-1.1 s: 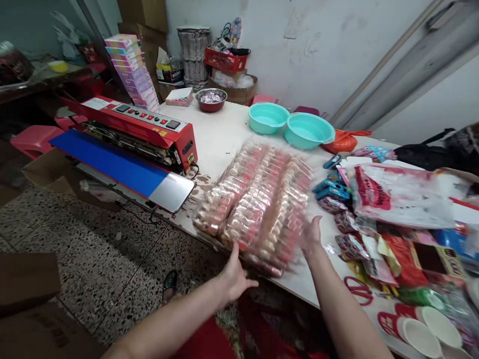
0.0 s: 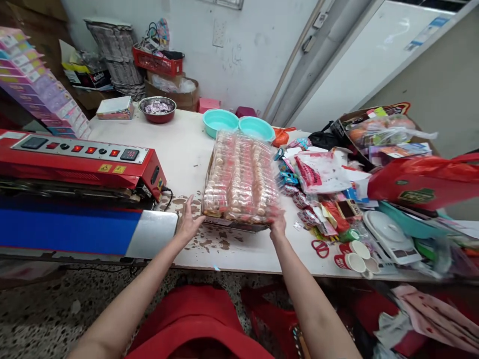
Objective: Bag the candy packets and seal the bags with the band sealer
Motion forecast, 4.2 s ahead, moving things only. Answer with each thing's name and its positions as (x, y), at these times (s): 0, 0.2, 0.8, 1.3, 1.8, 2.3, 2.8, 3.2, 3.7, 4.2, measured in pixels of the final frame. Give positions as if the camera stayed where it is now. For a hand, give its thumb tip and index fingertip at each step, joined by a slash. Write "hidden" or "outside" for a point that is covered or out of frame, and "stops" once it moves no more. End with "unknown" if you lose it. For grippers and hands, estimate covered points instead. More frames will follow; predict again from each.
clear candy bag with fries print: hidden hidden (195, 192) (134, 238) (121, 229) (62, 217) (62, 217) (62, 217) (62, 217) hidden
clear candy bag with fries print: hidden hidden hidden hidden hidden hidden (140, 167) (128, 228) (108, 225) (44, 214)
left hand: (205, 216)/(197, 198) (206, 209)/(210, 205) (196, 176)/(195, 169) (145, 198)/(148, 206) (131, 204)/(127, 206) (135, 205)/(129, 198) (178, 169)/(182, 166) (150, 194)/(150, 201) (117, 206)/(113, 207) (137, 201)/(132, 195)

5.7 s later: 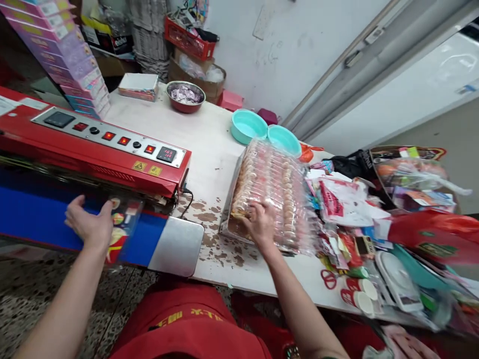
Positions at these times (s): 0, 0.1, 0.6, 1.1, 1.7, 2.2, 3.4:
clear candy bag with fries print: (118, 229) (96, 237) outside outside hidden hidden hidden
clear candy bag with fries print: (245, 214) (251, 210) (246, 244) (165, 258) (100, 231) (34, 214) hidden
clear candy bag with fries print: hidden hidden hidden hidden (248, 205) (252, 204) (141, 240)
left hand: (117, 201)/(95, 196) (131, 205)/(109, 196) (234, 193)/(231, 180) (175, 207)/(172, 210) (123, 201)/(101, 193) (200, 221)/(202, 218) (140, 206)/(132, 205)
right hand: (238, 211)/(246, 203) (258, 208)/(260, 208) (259, 201)/(258, 200) (191, 215)/(196, 209) (253, 204)/(257, 199) (260, 199)/(263, 203) (181, 200)/(189, 194)

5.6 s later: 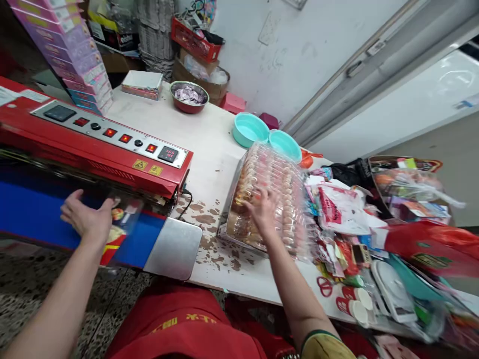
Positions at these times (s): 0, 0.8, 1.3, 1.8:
clear candy bag with fries print: (247, 199) (218, 230) (169, 257) hidden
right hand: (241, 199)/(250, 189) (239, 211)/(239, 209) (186, 215)/(191, 212) (226, 193)/(238, 183)

